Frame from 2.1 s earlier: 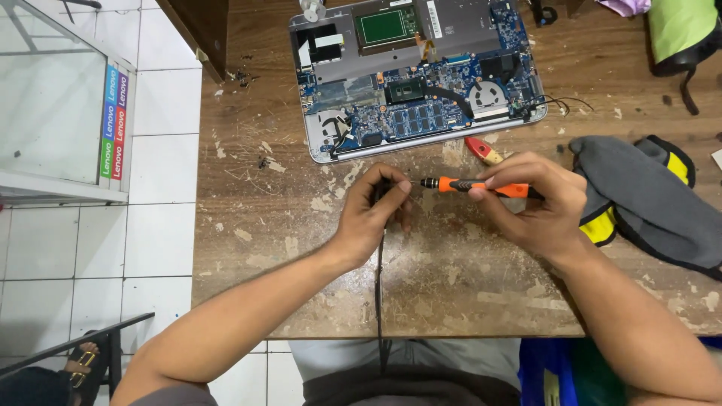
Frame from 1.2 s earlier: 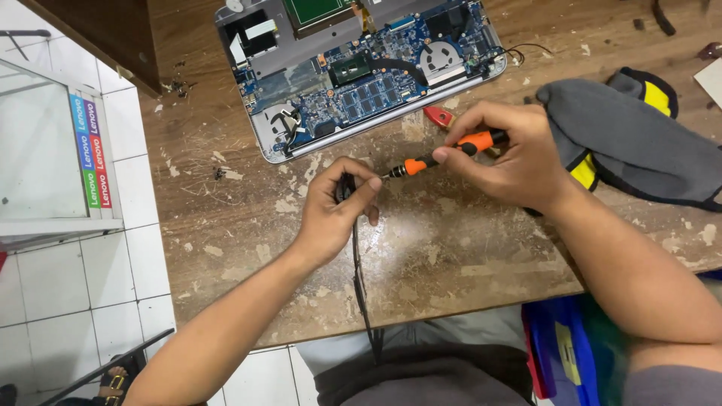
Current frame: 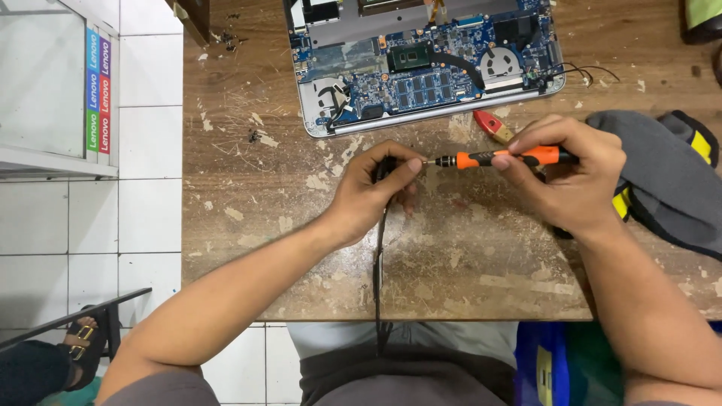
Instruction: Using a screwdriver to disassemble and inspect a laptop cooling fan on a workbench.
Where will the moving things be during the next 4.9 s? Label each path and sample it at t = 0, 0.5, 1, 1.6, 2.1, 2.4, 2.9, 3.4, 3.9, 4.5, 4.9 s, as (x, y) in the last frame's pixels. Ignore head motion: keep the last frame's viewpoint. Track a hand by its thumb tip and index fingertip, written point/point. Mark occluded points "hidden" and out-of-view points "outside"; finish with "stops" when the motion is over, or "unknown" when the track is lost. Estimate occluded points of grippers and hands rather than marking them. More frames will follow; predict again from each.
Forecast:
orange and black screwdriver: (502, 158) (503, 158) (503, 157) (502, 159) (498, 161) (498, 161) (499, 163) (497, 156) (496, 161) (476, 168) (471, 172)
left hand: (418, 167)/(422, 169) (415, 165)/(423, 159) (415, 165)/(419, 166) (414, 163)/(415, 165) (414, 164)/(415, 166) (415, 164)/(415, 167) (414, 164)/(416, 169) (406, 161)/(413, 161) (403, 150)/(425, 150) (387, 146)/(425, 153) (388, 148)/(426, 157)
right hand: (495, 155)/(516, 152) (495, 154)/(518, 152) (497, 153)/(521, 152) (494, 154)/(516, 155) (491, 155)/(513, 157) (491, 157)/(513, 157) (490, 158)/(512, 154) (483, 149)/(495, 151) (482, 170)/(502, 158) (466, 179)/(485, 167) (460, 184)/(480, 171)

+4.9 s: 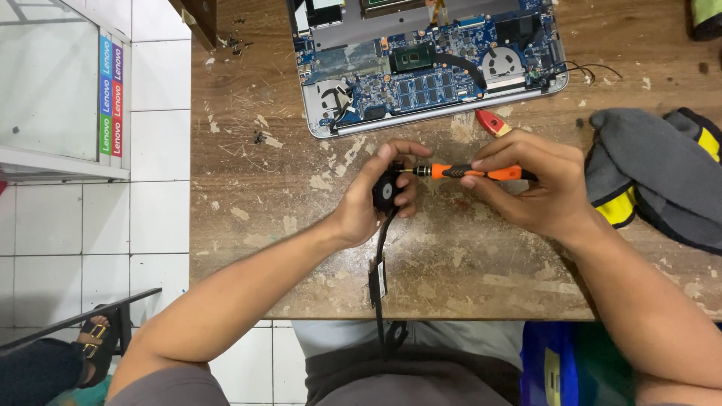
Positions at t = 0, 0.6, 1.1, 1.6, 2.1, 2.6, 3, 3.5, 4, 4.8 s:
orange and black screwdriver: (472, 171) (469, 172) (469, 173) (469, 173) (468, 178) (465, 181) (466, 184) (463, 184) (458, 184) (458, 189)
left hand: (388, 149)/(427, 158) (389, 150)/(427, 158) (392, 150)/(428, 158) (393, 152)/(430, 164) (393, 152)/(431, 161) (384, 158)/(427, 167) (383, 162)/(428, 171) (384, 160)/(428, 169) (386, 163)/(427, 170) (387, 167)/(430, 172)
right hand: (461, 184)/(480, 171) (458, 183)/(476, 171) (459, 185)/(480, 174) (459, 184)/(479, 172) (461, 174)/(470, 172) (459, 190)/(466, 181) (460, 193)/(479, 193) (454, 199)/(460, 186) (452, 206)/(463, 179) (460, 189)/(475, 201)

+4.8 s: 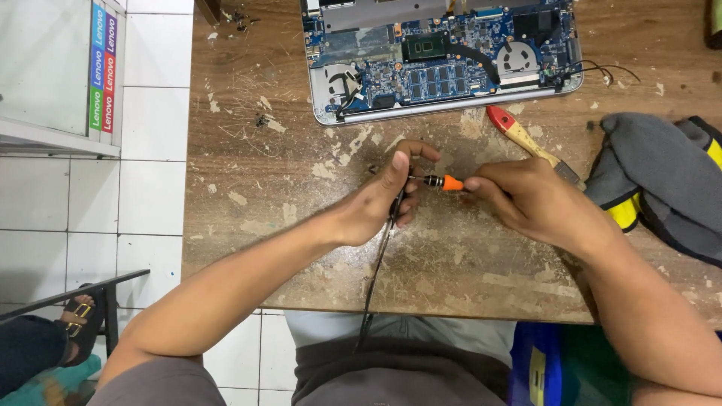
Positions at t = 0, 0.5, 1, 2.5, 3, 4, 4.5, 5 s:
orange and black screwdriver: (467, 186) (469, 184) (468, 186) (490, 185) (493, 188) (486, 191) (493, 190) (491, 187)
black laptop cooling fan with heat pipe: (397, 203) (397, 204) (399, 203) (417, 199) (418, 198) (422, 202) stops
left hand: (399, 159)/(439, 167) (398, 158)/(439, 165) (402, 156)/(442, 166) (418, 183)/(427, 186) (417, 180)/(424, 183) (420, 184)/(438, 184) stops
right hand: (470, 186)/(483, 199) (464, 191)/(488, 185) (463, 196)/(470, 184) (484, 198)/(502, 177) (479, 206)/(508, 186) (491, 198)/(498, 194) (492, 189)/(512, 202) (491, 184)/(507, 200)

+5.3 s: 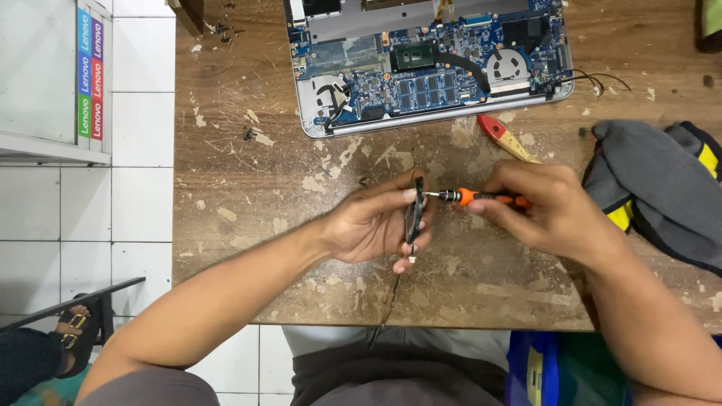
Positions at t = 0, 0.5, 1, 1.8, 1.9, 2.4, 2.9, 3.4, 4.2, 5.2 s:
left hand: (413, 197)/(431, 192) (412, 188)/(429, 196) (411, 181)/(421, 194) (412, 183)/(426, 195) (411, 182)/(426, 195) (414, 188)/(423, 201) (413, 187)/(436, 194) (413, 186)/(420, 208) stops
right hand: (474, 206)/(497, 208) (468, 208)/(482, 194) (466, 200)/(473, 187) (472, 194)/(473, 202) (470, 195)/(470, 199) (467, 204)/(476, 194) (463, 206)/(477, 190) (463, 210)/(478, 192) (475, 194)/(485, 202) (476, 197)/(485, 197)

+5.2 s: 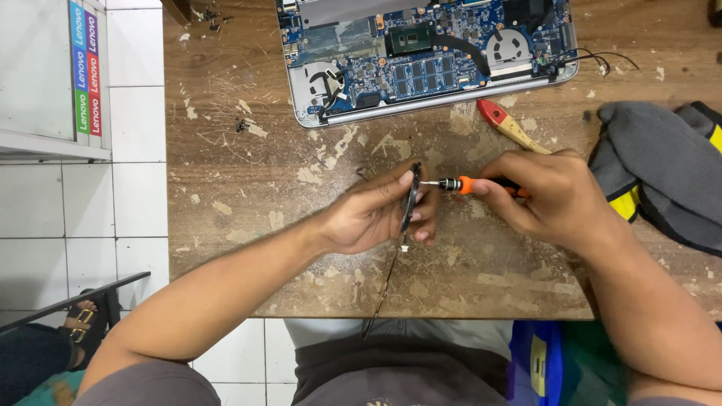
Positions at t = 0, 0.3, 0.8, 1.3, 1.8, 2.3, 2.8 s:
orange and black screwdriver: (477, 187) (475, 186) (466, 155) (476, 156) (478, 174) stops
black laptop cooling fan with heat pipe: (410, 203) (410, 203) (376, 182) stops
left hand: (410, 177)/(418, 198) (410, 177)/(414, 201) (356, 156)/(393, 176) (397, 182)/(419, 167) (399, 165)/(411, 163) (406, 165)/(413, 164) (406, 161)/(414, 162)
right hand: (475, 185)/(484, 184) (472, 185)/(481, 183) (465, 165)/(471, 151) (473, 164)/(480, 146) (476, 177)/(484, 163) stops

